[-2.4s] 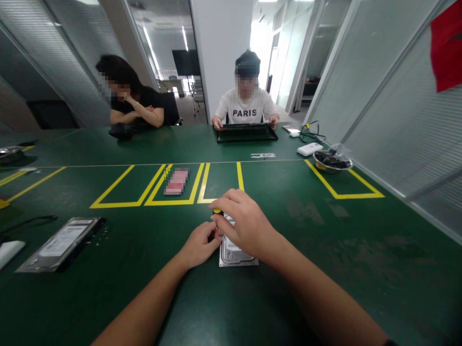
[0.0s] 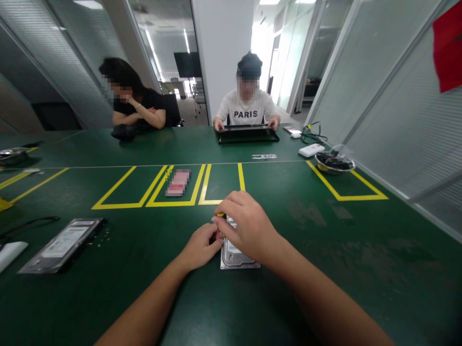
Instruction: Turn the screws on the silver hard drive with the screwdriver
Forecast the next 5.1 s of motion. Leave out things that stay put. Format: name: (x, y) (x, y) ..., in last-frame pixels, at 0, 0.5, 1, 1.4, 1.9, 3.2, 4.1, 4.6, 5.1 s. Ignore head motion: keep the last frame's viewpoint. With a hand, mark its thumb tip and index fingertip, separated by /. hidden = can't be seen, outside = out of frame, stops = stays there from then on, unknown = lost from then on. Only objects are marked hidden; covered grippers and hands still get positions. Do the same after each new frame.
right hand: (217, 219)/(217, 218) (217, 220)/(215, 220) (219, 219)/(216, 221) (218, 218)/(216, 217) (216, 219)/(213, 216) (217, 220)/(209, 216) (218, 218)/(211, 214) (218, 218)/(212, 213) (217, 219)/(208, 215)

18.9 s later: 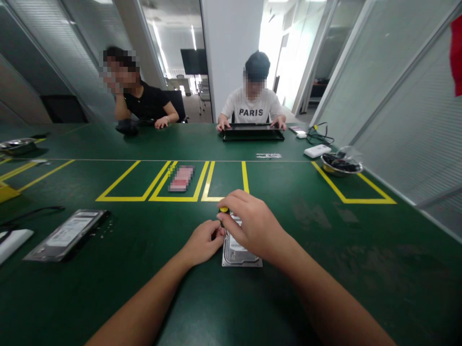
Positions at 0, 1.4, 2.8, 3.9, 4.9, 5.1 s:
black and yellow screwdriver: (224, 214) (220, 219) (221, 218) (222, 214) (283, 213) (287, 219)
right hand: (223, 215)/(219, 211) (225, 217)/(214, 212) (226, 217)/(217, 211) (232, 214)/(219, 203) (290, 220)/(284, 217) (296, 231)/(288, 228)

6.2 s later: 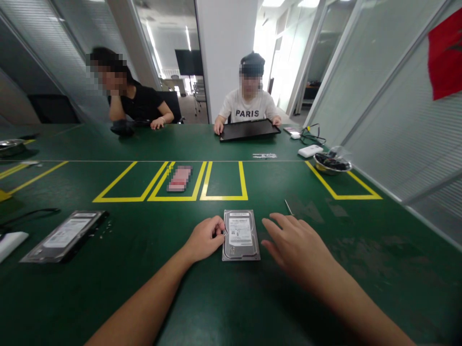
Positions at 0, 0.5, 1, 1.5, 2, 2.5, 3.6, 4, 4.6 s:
left hand: (220, 236)/(222, 233) (222, 236)/(222, 233) (221, 235)/(222, 232) (209, 224)/(212, 224) (126, 235)/(127, 237) (103, 244)/(101, 252) (120, 230)/(112, 239) (113, 232)/(114, 232) (110, 231)/(111, 232)
right hand: (269, 240)/(265, 227) (247, 248)/(244, 230) (247, 256)/(244, 232) stops

